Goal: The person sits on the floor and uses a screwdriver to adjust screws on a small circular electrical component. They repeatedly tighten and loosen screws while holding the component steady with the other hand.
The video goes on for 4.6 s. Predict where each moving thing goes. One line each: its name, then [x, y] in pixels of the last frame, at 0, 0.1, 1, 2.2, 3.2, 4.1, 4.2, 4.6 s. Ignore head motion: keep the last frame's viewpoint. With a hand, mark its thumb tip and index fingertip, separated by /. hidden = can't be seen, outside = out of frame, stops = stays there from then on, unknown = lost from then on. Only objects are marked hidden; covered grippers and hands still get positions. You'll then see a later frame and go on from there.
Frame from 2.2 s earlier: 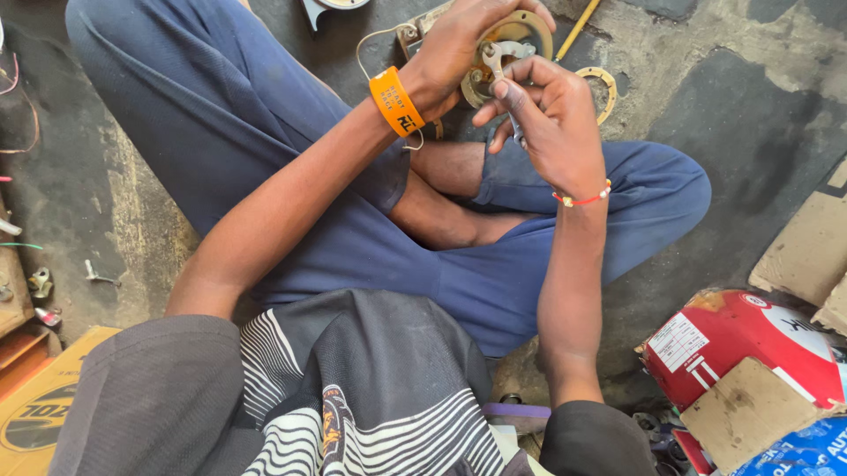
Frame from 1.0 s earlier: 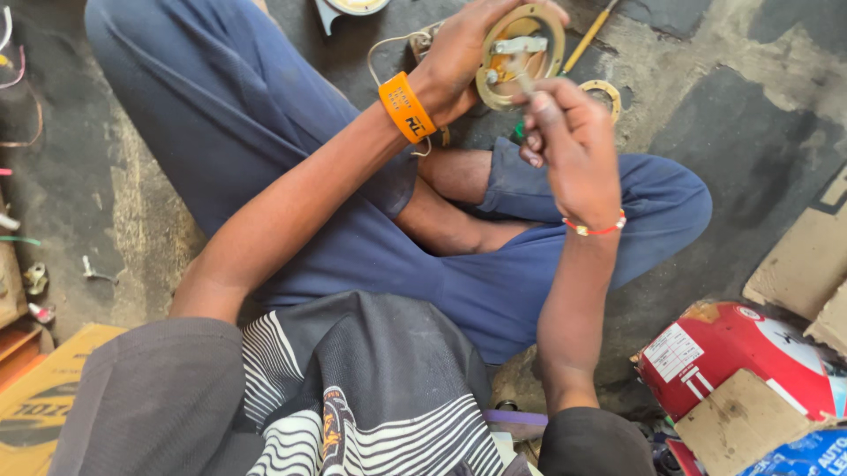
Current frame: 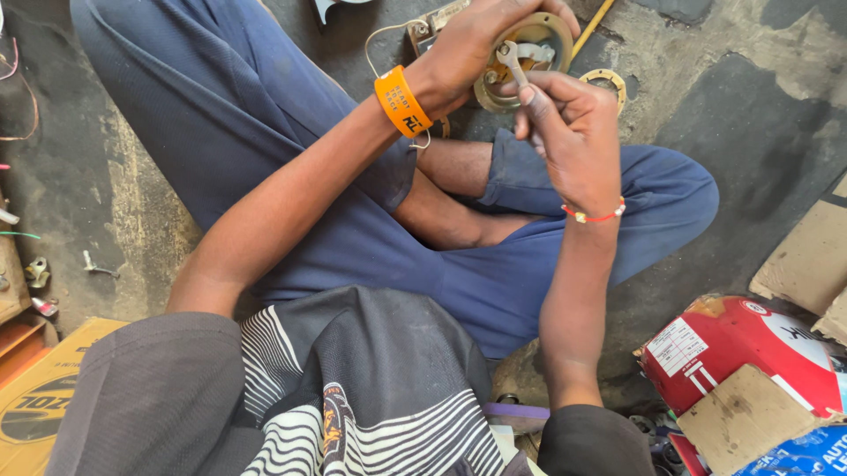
round brass horn housing: [525, 61] [520, 72] [519, 63] [513, 61] [516, 53] [513, 57] [515, 53] [506, 49]
small silver wrench: [524, 87] [528, 90] [540, 73] [539, 79] [542, 72] [632, 41] [668, 67] [540, 79]
left hand: outside/[568, 40] [540, 4]/[560, 50] [530, 1]/[547, 44] [531, 0]/[539, 49] outside/[542, 55] outside/[542, 33] outside/[540, 26] outside/[526, 37]
right hand: [525, 88]/[505, 91] [531, 92]/[513, 87] [504, 71]/[526, 58] [510, 75]/[518, 58] [507, 71]/[518, 50] [624, 44]/[599, 54] [677, 34]/[636, 44] [513, 79]/[525, 66]

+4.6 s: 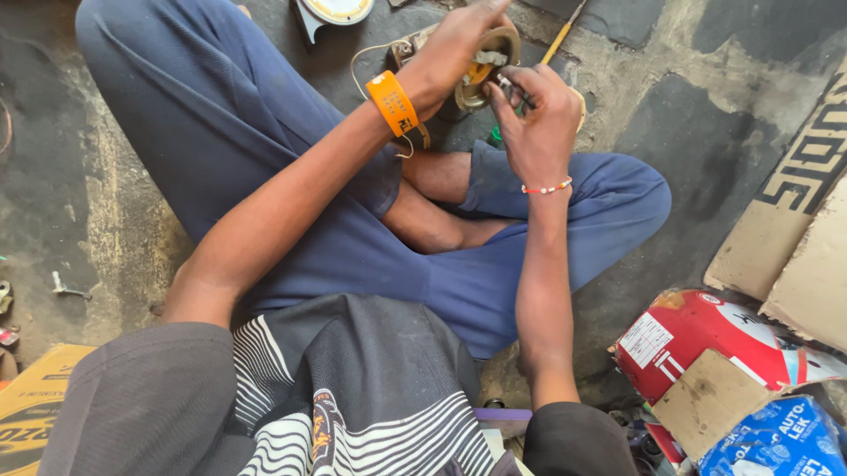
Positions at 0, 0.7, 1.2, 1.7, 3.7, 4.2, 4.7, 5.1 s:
round brass horn housing: [486, 63] [470, 28] [483, 28] [492, 36] hidden [480, 27] [472, 15] [457, 18]
small silver wrench: [516, 90] [528, 74] [550, 84] stops
green-handled screwdriver with yellow shaft: [548, 58] [548, 58] [548, 58] [548, 58] [596, 53] [591, 56] [549, 102] [501, 128]
left hand: [495, 5]/[503, 53] outside/[474, 8] outside/[473, 10] [480, 8]/[483, 28] unknown
right hand: [494, 89]/[504, 77] [505, 80]/[518, 69] [576, 72]/[573, 63] [546, 42]/[554, 31] [600, 68]/[582, 62] [594, 72]/[579, 62] [550, 145]/[546, 116] [500, 174]/[512, 139]

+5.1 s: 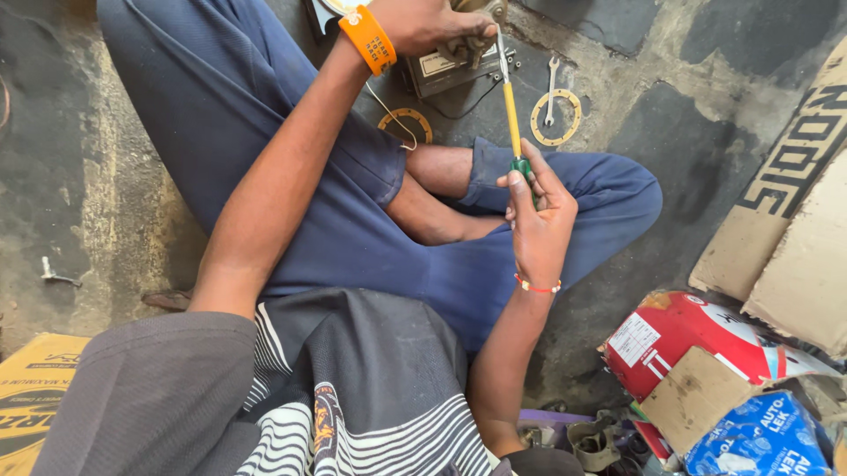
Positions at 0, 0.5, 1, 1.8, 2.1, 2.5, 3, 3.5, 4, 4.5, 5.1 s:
round brass horn housing: [472, 21] [472, 27] [488, 20] [505, 19] [504, 19] [502, 19] [506, 14] [501, 8] [502, 15] [502, 15] [510, 16]
green-handled screwdriver with yellow shaft: [513, 130] [514, 126] [521, 125] [540, 140] [547, 138] [536, 147] [534, 139] [522, 130] [524, 133] [541, 137] [545, 135]
left hand: [493, 31]/[467, 28] [493, 39]/[497, 23] [499, 40]/[511, 11] [513, 50]/[513, 8] unknown
right hand: [512, 175]/[525, 141] [512, 173]/[526, 142] [518, 177]/[519, 151] [555, 184]/[539, 148] [553, 184]/[567, 140] [556, 191]/[540, 162] [532, 185]/[547, 147] [518, 179]/[515, 151] [521, 179]/[516, 152] [565, 190]/[538, 162] [539, 176]/[556, 140]

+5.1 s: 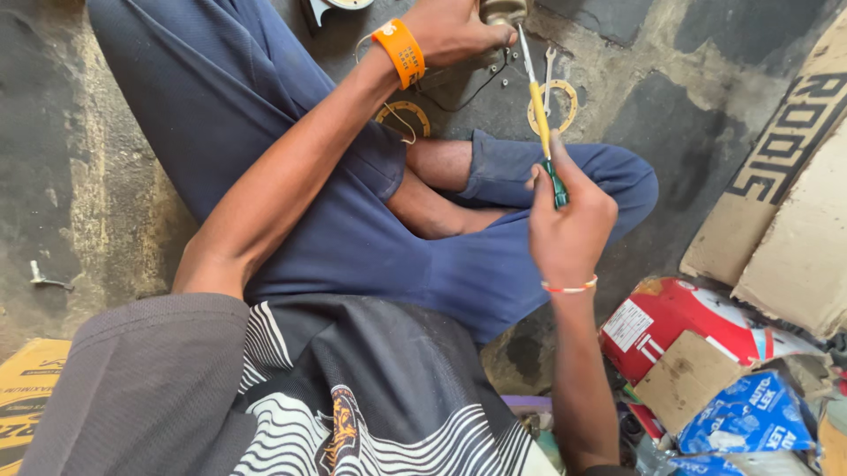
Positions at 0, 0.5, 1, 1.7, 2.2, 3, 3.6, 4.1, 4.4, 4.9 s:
green-handled screwdriver with yellow shaft: [543, 127] [541, 129] [542, 129] [532, 131] [534, 133] [538, 133] [553, 133] [559, 123] [556, 134] [547, 134]
right hand: [538, 168]/[554, 132] [569, 169]/[536, 145] [541, 169]/[550, 132] [545, 174]/[527, 145] [552, 175]/[528, 149] [536, 174]/[546, 136] [573, 169]/[558, 137] [574, 170]/[591, 127] [578, 175]/[564, 144] [548, 178]/[561, 138]

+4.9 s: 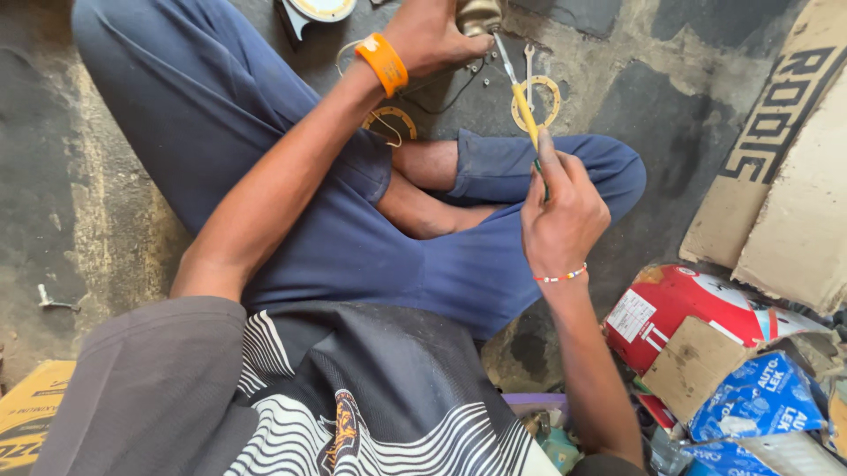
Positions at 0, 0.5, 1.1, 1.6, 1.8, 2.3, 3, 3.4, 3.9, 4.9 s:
green-handled screwdriver with yellow shaft: [532, 128] [516, 130] [518, 135] [527, 128] [535, 127] [517, 139] [512, 144] [518, 140] [517, 140] [550, 126]
left hand: [485, 40]/[478, 16] [486, 41]/[478, 16] [487, 45]/[478, 14] [484, 43]/[479, 11] [488, 44]/outside [492, 47]/[491, 3] [492, 46]/[495, 5] [490, 49]/[490, 15] [489, 50]/[496, 5] [483, 52]/[491, 19]
right hand: [536, 172]/[546, 131] [522, 170]/[524, 146] [523, 173]/[521, 150] [530, 170]/[537, 130] [537, 167]/[552, 128] [519, 171]/[510, 146] [526, 170]/[509, 143] [519, 177]/[526, 144] [513, 178]/[526, 147] [532, 131]/[525, 125]

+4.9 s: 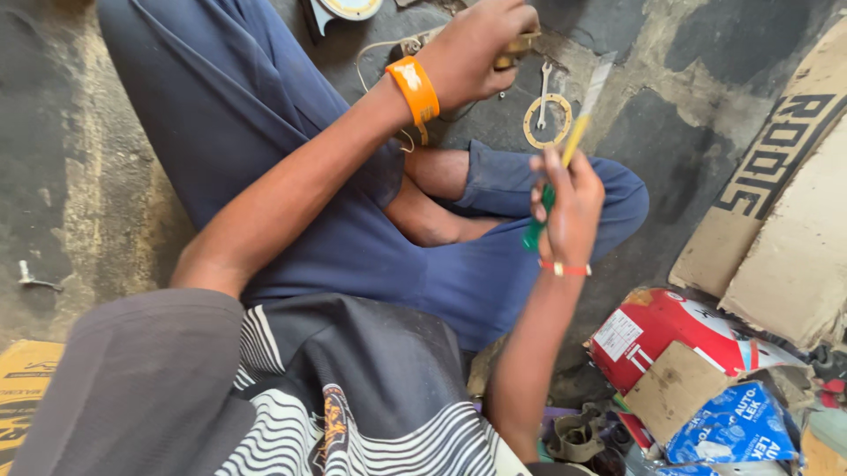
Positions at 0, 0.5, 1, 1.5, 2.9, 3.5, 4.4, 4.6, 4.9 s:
round brass horn housing: [510, 48] [515, 71] [501, 83] [485, 82] [492, 61] [491, 58] [509, 74] [516, 79] [520, 62]
green-handled screwdriver with yellow shaft: [569, 151] [554, 81] [546, 91] [545, 87] [528, 66] [527, 67] [538, 76] [542, 70] [545, 67]
left hand: [509, 71]/[521, 40] [504, 89]/[537, 41] [504, 77]/[528, 42] [470, 23]/[460, 28] [490, 72]/[497, 20] [485, 59]/[498, 19] [518, 105]/[523, 26] [505, 128]/[540, 46] [510, 94]/[529, 49]
right hand: [551, 153]/[544, 146] [539, 75]/[527, 64] [528, 83]/[521, 74] [525, 81]/[520, 71] [498, 73]/[510, 65] [495, 82]/[510, 68] [530, 69]/[514, 59] [534, 69]/[520, 61] [554, 61]/[529, 57]

